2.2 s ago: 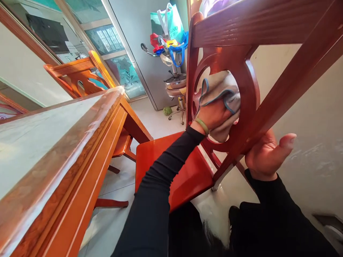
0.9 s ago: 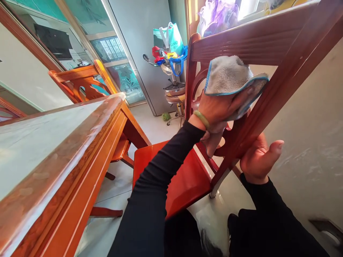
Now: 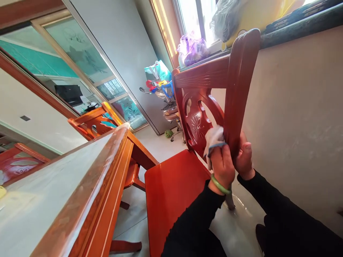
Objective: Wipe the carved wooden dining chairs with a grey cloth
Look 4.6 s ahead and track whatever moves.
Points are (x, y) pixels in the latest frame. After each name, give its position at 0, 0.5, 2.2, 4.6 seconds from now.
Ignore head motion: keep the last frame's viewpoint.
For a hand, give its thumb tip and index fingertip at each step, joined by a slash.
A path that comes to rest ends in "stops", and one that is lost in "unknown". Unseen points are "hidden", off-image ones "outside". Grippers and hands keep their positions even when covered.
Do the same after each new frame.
grey cloth with blue trim: (214, 141) (262, 140) (224, 110) (178, 121)
carved red-brown wooden chair: (200, 151) (199, 154) (195, 150) (189, 163)

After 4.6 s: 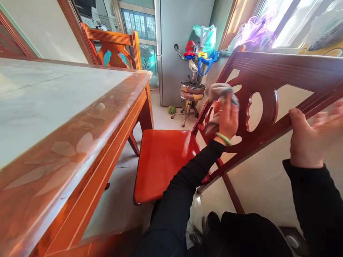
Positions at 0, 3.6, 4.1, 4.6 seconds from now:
grey cloth with blue trim: (219, 99) (233, 140) (251, 170) (291, 120)
carved red-brown wooden chair: (214, 139) (223, 133) stops
left hand: (235, 107)/(235, 98) (243, 155)/(247, 145) (257, 203)/(250, 165) (232, 166)/(226, 153)
right hand: (288, 112)/(330, 89) (296, 116)/(298, 109) unknown

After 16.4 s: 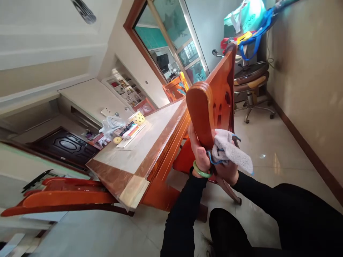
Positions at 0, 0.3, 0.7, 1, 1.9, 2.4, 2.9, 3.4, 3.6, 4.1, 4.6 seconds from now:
grey cloth with blue trim: (229, 151) (229, 148) (240, 143) (223, 104) (223, 118) (237, 123) (231, 108) (233, 121) (235, 114) (235, 152) (226, 153)
carved red-brown wooden chair: (214, 132) (220, 128) (222, 134) (219, 130) (217, 129) (224, 130) (229, 123) stops
right hand: (210, 154)/(212, 142) (211, 156)/(213, 139) (232, 144)/(228, 139) (212, 116)/(216, 100) (216, 122)/(220, 112) (233, 119)/(231, 113) (227, 112)/(224, 104) (229, 125)/(232, 117) (226, 120)/(231, 113) (232, 148)/(233, 144) (219, 152)/(226, 145)

